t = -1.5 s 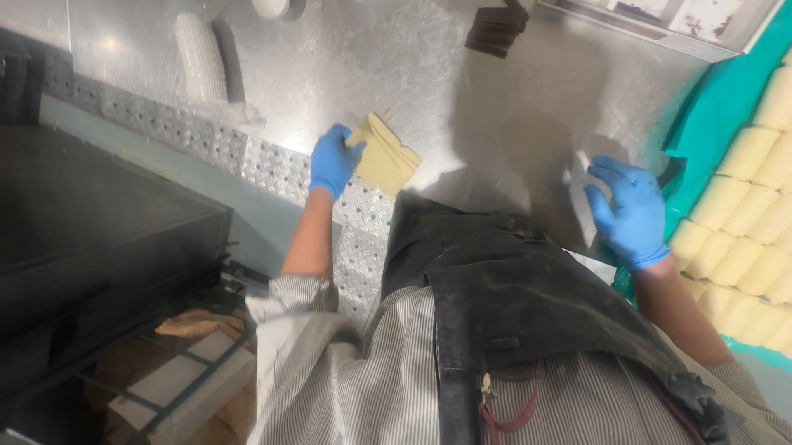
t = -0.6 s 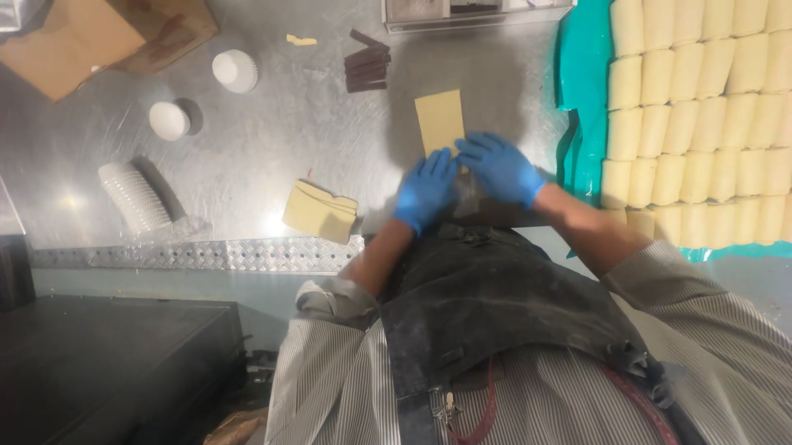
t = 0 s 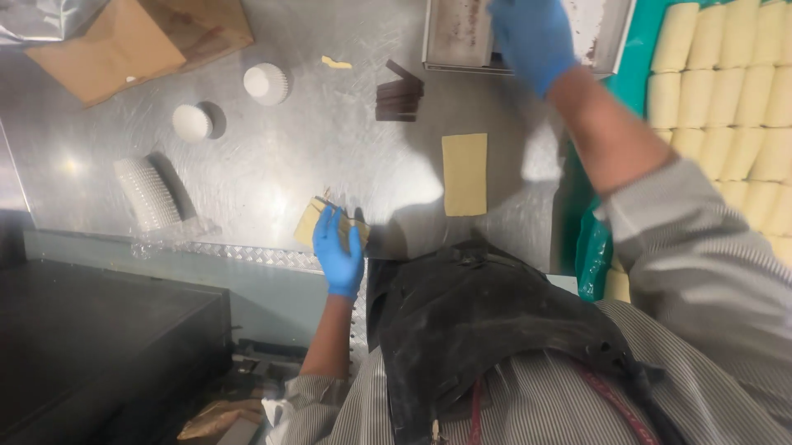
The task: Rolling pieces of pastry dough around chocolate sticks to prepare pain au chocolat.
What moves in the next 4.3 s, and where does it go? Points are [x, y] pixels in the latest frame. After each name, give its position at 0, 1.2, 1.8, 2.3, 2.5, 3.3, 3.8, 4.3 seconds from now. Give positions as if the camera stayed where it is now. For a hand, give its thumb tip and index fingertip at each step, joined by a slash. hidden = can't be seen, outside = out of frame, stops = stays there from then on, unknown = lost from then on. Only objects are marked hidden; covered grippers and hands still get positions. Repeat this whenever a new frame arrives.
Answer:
rectangular piece of pastry dough: [464, 174] [464, 174] [464, 174] [468, 162] [465, 167] [473, 153] stops
left hand: [357, 229]/[341, 211] [433, 189]/[434, 174] [459, 186]/[458, 184] [452, 201]/[449, 192] [453, 199]/[447, 197] [465, 210]/[468, 179] [427, 124]/[428, 122] [420, 136]/[416, 129]
right hand: [487, 42]/[483, 41] [472, 182]/[468, 177] [473, 183]/[474, 179] [475, 197]/[478, 186] [471, 205]/[475, 198] [466, 206]/[468, 182] [513, 198]/[515, 173] [525, 195]/[529, 175]

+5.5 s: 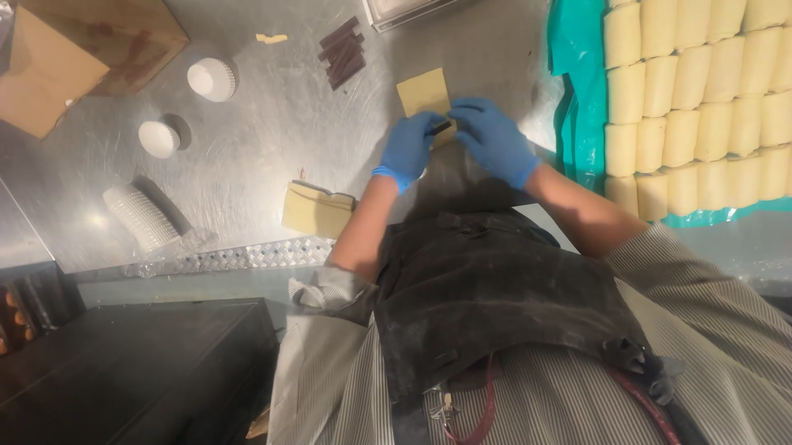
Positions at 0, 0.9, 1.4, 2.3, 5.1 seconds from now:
rectangular piece of pastry dough: [426, 101] [424, 107] [429, 115] [426, 110] outside
left hand: [432, 135]/[440, 122] [426, 134]/[431, 128] [440, 156]/[439, 136] [434, 147]/[435, 126] [498, 143]/[497, 127]
right hand: [456, 129]/[451, 116] [444, 126]/[446, 124] [448, 152]/[447, 139] [442, 142]/[440, 124] outside

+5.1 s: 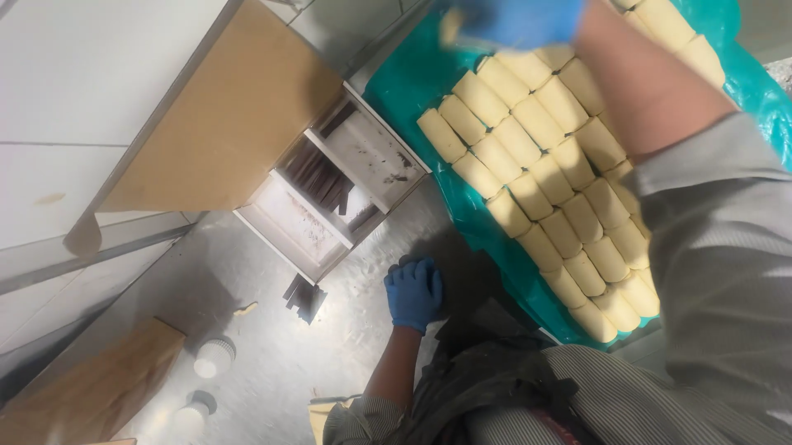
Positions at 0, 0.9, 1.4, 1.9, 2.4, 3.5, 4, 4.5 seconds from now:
stack of dough sheets: [327, 417] [327, 417] [339, 388] [330, 384] [370, 358] [314, 363] [306, 370] [306, 370]
rectangular piece of pastry dough: hidden hidden hidden hidden hidden [408, 335] [383, 259] [376, 261]
left hand: [435, 272]/[428, 261] [427, 260]/[420, 253] [339, 393]/[312, 388] [354, 381]/[332, 368] [366, 356]/[370, 337] [274, 379]/[275, 384] [304, 280]/[288, 267] [314, 283]/[305, 281]
right hand: [446, 49]/[438, 50] [428, 207]/[409, 190] [460, 301]/[450, 294] [368, 381]/[345, 352] [391, 349]/[363, 338] [407, 312]/[405, 313] [387, 242]/[367, 224] [421, 276]/[418, 258]

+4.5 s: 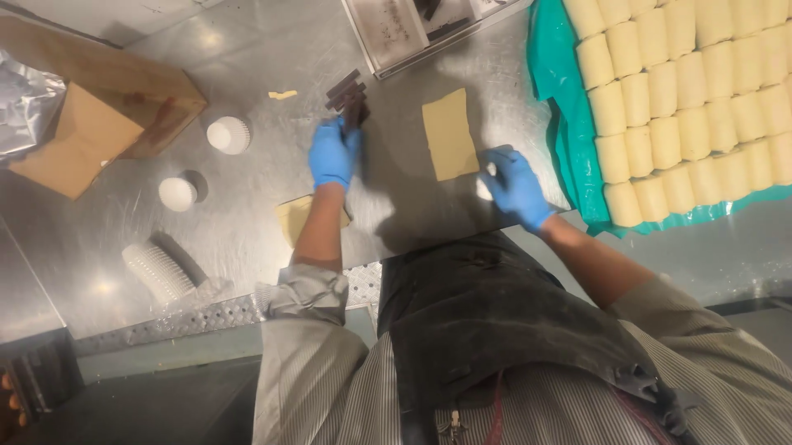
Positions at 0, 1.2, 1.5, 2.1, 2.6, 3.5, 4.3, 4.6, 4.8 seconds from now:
dark chocolate stick: [350, 119] [445, 163] [445, 163] [444, 163] hidden hidden hidden hidden hidden
dark chocolate stick: hidden [353, 125] [353, 125] [353, 125] [353, 125] [348, 123] [451, 167] [451, 164] [449, 170]
left hand: [353, 135]/[344, 128] [429, 165]/[428, 170] [433, 165]/[415, 157] [437, 188]/[438, 175] [440, 176]/[439, 159] [353, 142]/[352, 129] [443, 165]/[443, 163] [442, 166]/[442, 164] [445, 176]/[440, 157]
right hand: [478, 175]/[483, 156] [458, 161]/[458, 158] [459, 161]/[458, 160] [458, 180]/[457, 163] [454, 158]/[460, 158] [500, 198]/[498, 180] [457, 165]/[456, 161] [456, 161]/[459, 163] [460, 172]/[458, 162]

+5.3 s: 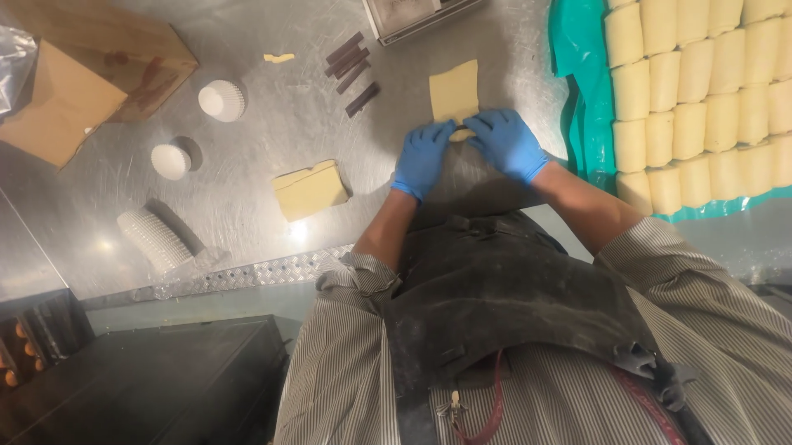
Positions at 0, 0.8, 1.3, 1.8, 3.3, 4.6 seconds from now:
rectangular piece of pastry dough: [454, 98] [459, 90] [462, 84] [454, 86] [414, 148] hidden
left hand: [447, 141]/[454, 123] [451, 126]/[458, 103] [446, 90]/[445, 58] [452, 119]/[452, 91] [375, 136]/[416, 109] [496, 105]/[460, 66]
right hand: [465, 141]/[467, 121] [468, 121]/[468, 109] [467, 118]/[460, 108] [462, 122]/[458, 107] [406, 143]/[422, 129] outside

